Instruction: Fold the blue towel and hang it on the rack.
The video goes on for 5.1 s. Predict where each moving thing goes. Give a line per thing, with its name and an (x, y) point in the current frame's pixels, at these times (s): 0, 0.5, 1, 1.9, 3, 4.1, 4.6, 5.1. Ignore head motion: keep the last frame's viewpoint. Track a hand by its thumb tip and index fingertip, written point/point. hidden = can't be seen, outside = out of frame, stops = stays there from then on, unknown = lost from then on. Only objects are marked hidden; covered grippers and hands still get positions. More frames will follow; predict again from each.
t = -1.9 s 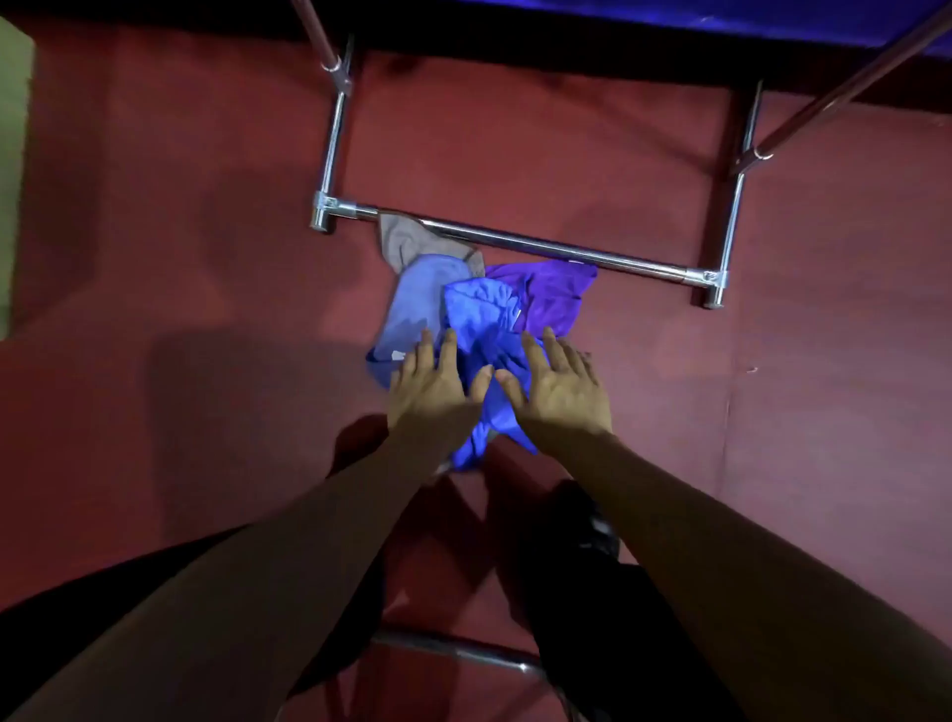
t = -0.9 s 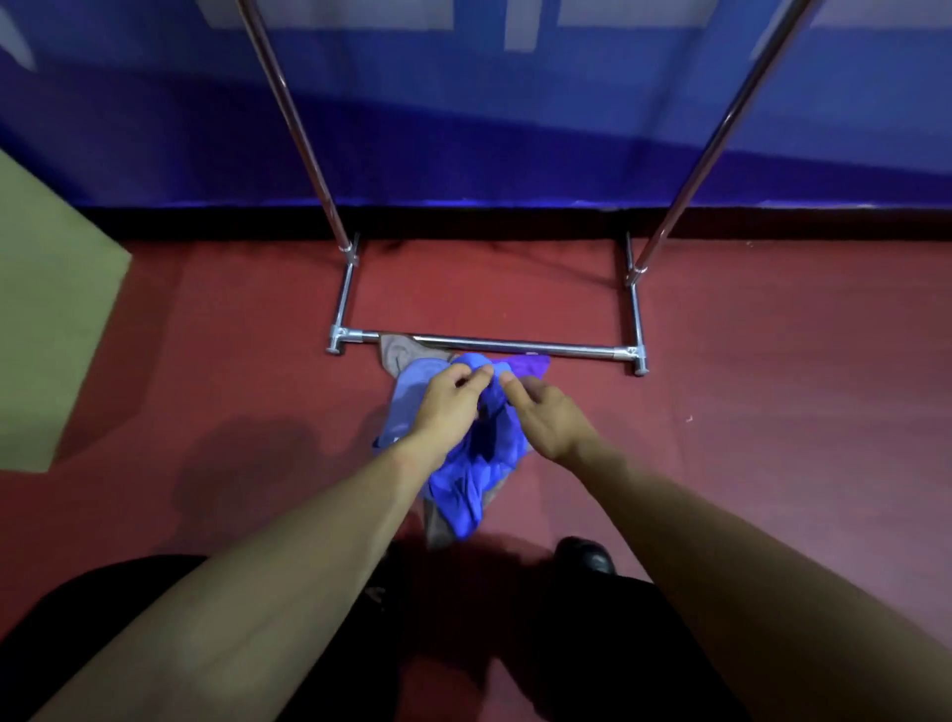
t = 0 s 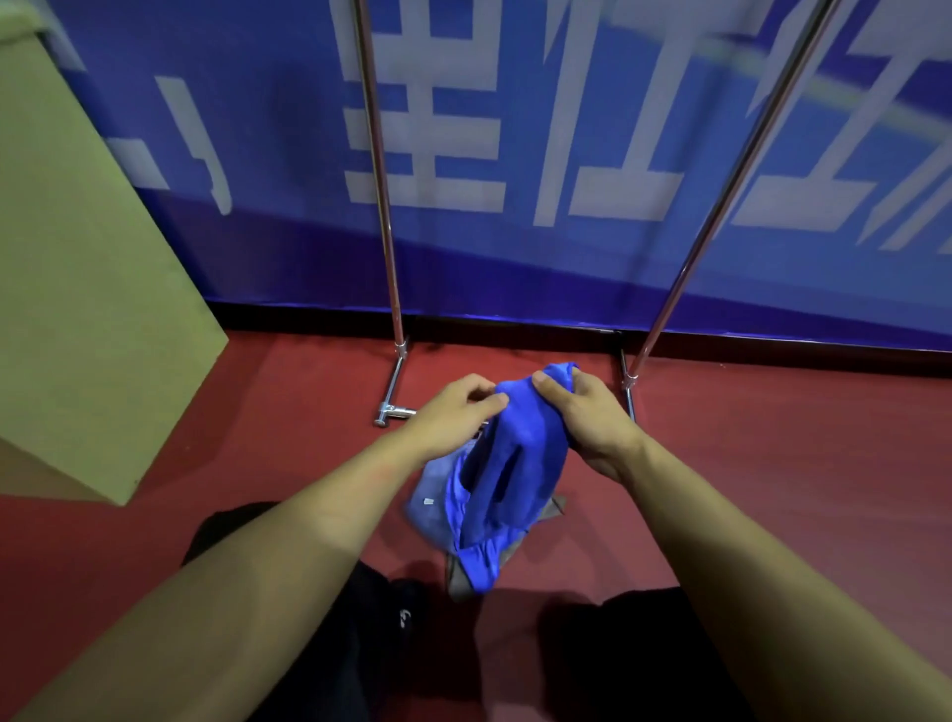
blue towel: (518, 451) (553, 446) (531, 462) (505, 393) (518, 397) (524, 369) (530, 378) (525, 380)
left hand: (504, 398)/(501, 404) (520, 385)/(537, 403) (515, 406)/(529, 405) (451, 350)/(460, 344) (410, 326)/(396, 327) (410, 314)/(402, 289) (433, 351)/(410, 294) (420, 337)/(398, 291)
right hand: (533, 377)/(529, 395) (551, 368)/(526, 375) (557, 382)/(519, 418) (568, 388)/(548, 381) (641, 350)/(629, 351) (640, 348)/(640, 345) (635, 363)/(640, 341) (644, 349)/(666, 334)

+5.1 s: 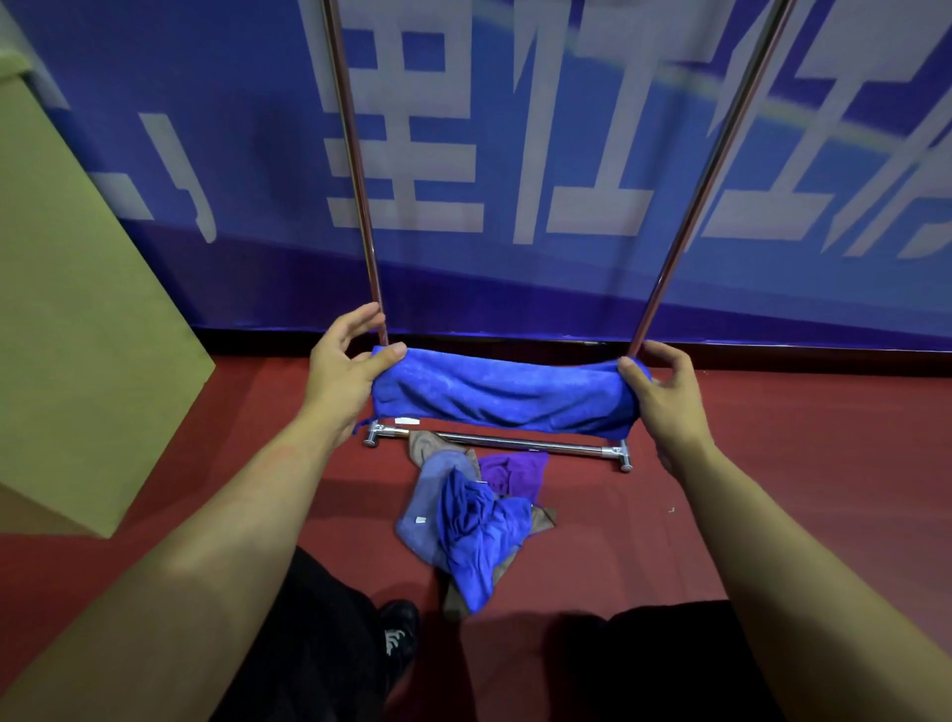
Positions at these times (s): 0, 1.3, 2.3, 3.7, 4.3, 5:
blue towel: (506, 393) (507, 412) (517, 439) (523, 453) (501, 444) (505, 446)
left hand: (402, 355)/(380, 311) (409, 386)/(406, 389) (418, 460)/(420, 473) (511, 442)/(510, 462) (495, 417)/(512, 413) (507, 417)/(500, 407)
right hand: (618, 358)/(639, 344) (599, 387)/(611, 393) (576, 369)/(586, 359) (585, 375)/(602, 374) (507, 430)/(509, 399) (522, 409)/(526, 395)

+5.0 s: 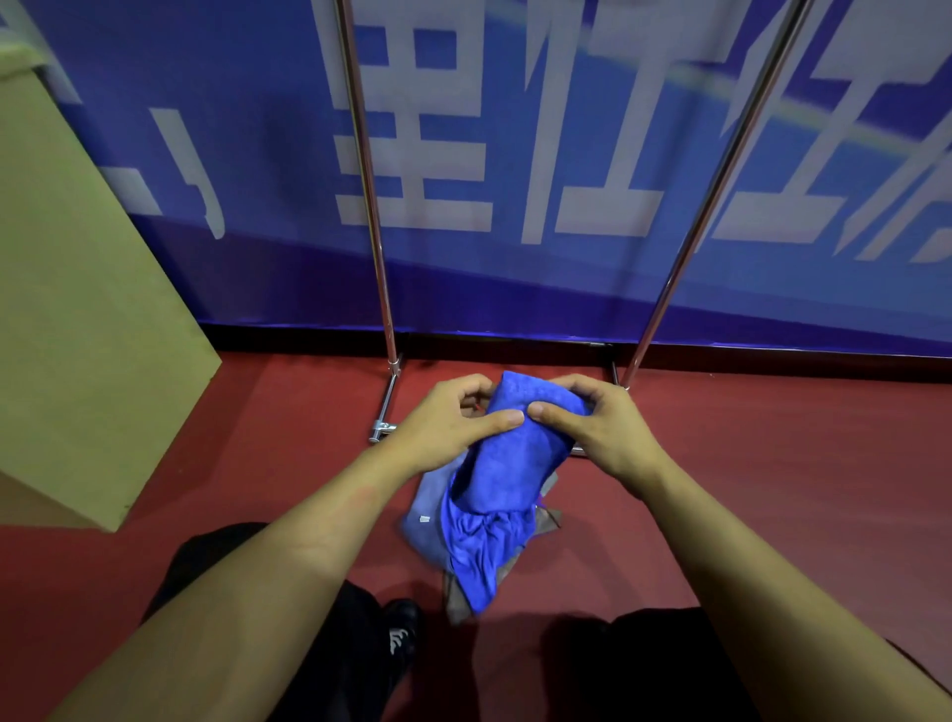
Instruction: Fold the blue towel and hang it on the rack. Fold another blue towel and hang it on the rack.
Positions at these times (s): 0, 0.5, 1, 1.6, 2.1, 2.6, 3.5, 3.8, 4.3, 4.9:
blue towel: (515, 447) (501, 432) (505, 417) (451, 308) outside outside outside stops
left hand: (517, 418)/(509, 408) (510, 388)/(504, 384) (510, 386)/(512, 372) (435, 294)/(441, 274) outside outside outside (401, 88)/(393, 65) (398, 245)/(395, 211) (423, 329)/(420, 303)
right hand: (532, 410)/(535, 396) (511, 400)/(505, 382) (518, 384)/(503, 382) (462, 280)/(450, 288) outside outside outside (429, 82)/(450, 53) (461, 247)/(490, 198) (480, 346)/(499, 313)

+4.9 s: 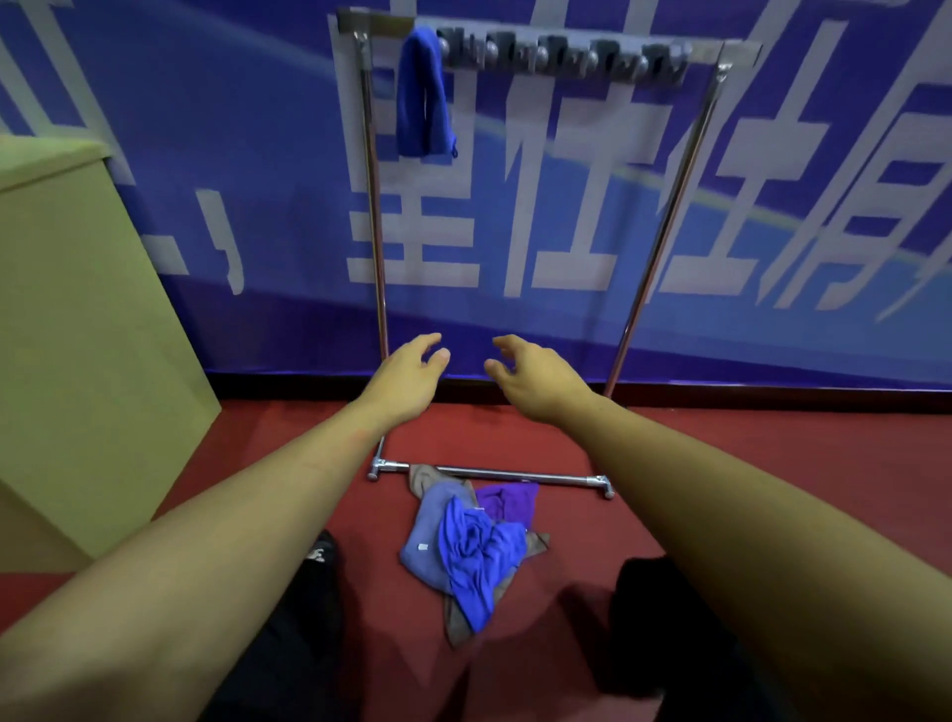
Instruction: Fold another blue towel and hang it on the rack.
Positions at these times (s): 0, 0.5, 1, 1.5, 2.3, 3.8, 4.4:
blue towel: (479, 554) (479, 554) (476, 541) (482, 494) (473, 450) (470, 429) (471, 408)
left hand: (446, 350)/(439, 333) (451, 466)/(447, 462) (464, 532)/(450, 547) (483, 480)/(488, 484) (477, 401)/(476, 413) (442, 386)/(445, 388) (469, 363)/(479, 361)
right hand: (489, 361)/(500, 339) (494, 472)/(501, 465) (485, 532)/(492, 530) (484, 473)/(491, 494) (500, 401)/(485, 420) (519, 420)/(504, 428) (491, 455)/(476, 491)

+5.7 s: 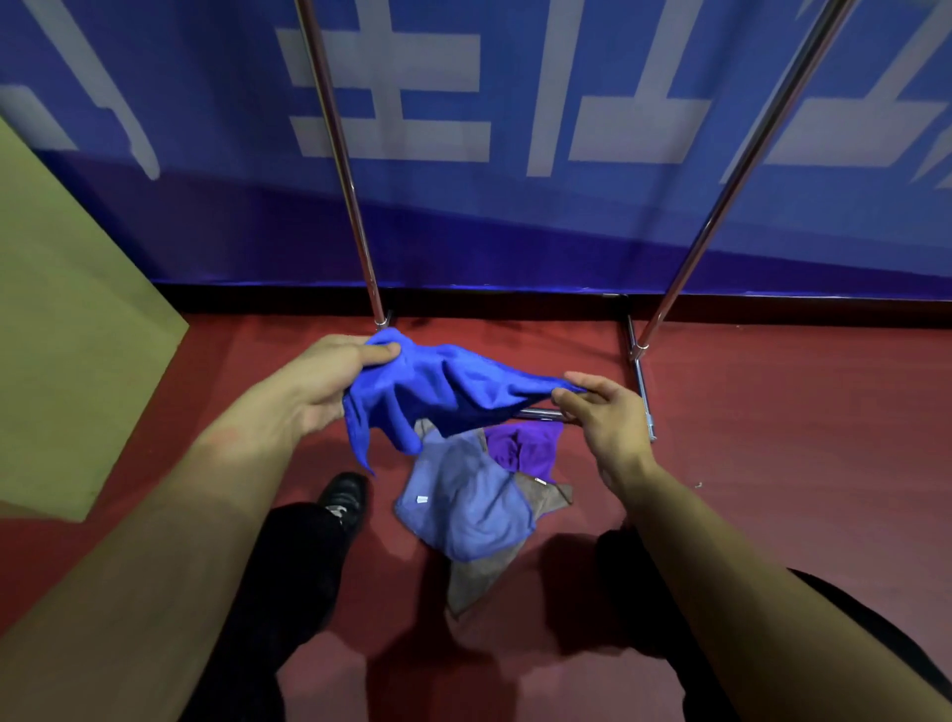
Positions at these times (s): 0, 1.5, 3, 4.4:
blue towel: (446, 387) (463, 409) (498, 342) (503, 374)
left hand: (395, 358)/(408, 359) (358, 340)/(367, 325) (356, 296)/(348, 274) (375, 330)/(363, 298)
right hand: (555, 397)/(562, 380) (578, 399)/(579, 367) (664, 314)/(663, 301) (628, 357)/(652, 325)

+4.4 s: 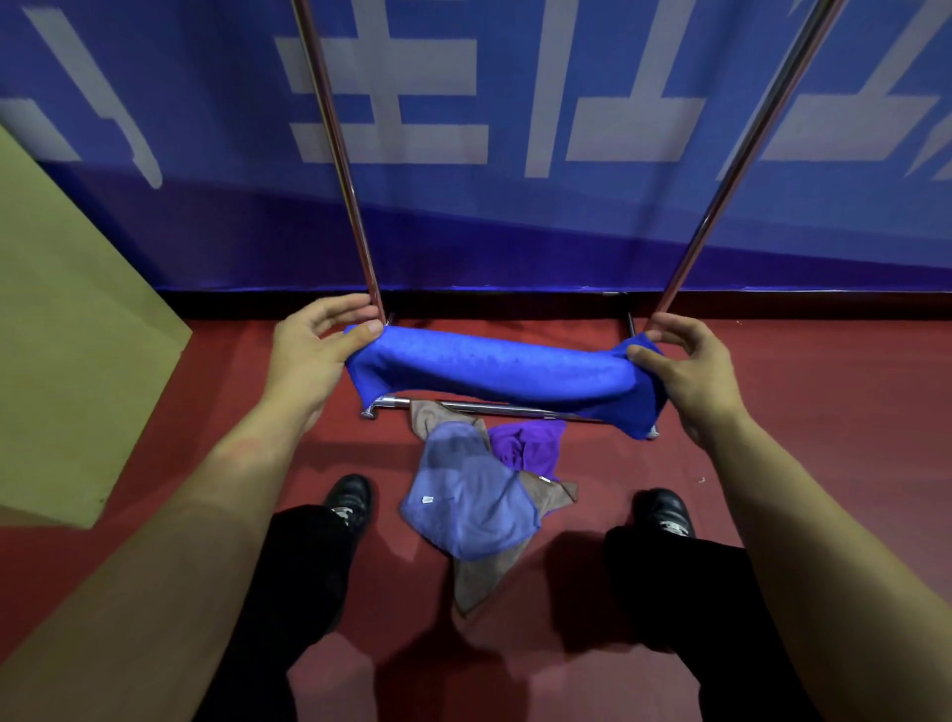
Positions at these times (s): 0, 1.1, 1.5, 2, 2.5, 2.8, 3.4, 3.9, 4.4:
blue towel: (506, 372) (494, 413) (493, 419) (503, 400) (495, 408) (422, 448) (483, 485) (454, 463) (456, 450)
left hand: (379, 332)/(366, 301) (386, 407)/(380, 374) (374, 406)/(369, 396) (374, 376)/(377, 379) (422, 357)/(420, 344) (453, 417)/(456, 404) (492, 438)/(492, 423) (441, 370)/(432, 365) (434, 357)/(428, 367)
right hand: (629, 353)/(652, 321) (588, 443)/(593, 417) (595, 416)/(610, 421) (610, 376)/(621, 389) (608, 429)/(617, 428) (535, 438)/(532, 409) (484, 508)/(486, 482) (471, 490)/(470, 488) (477, 461)/(463, 449)

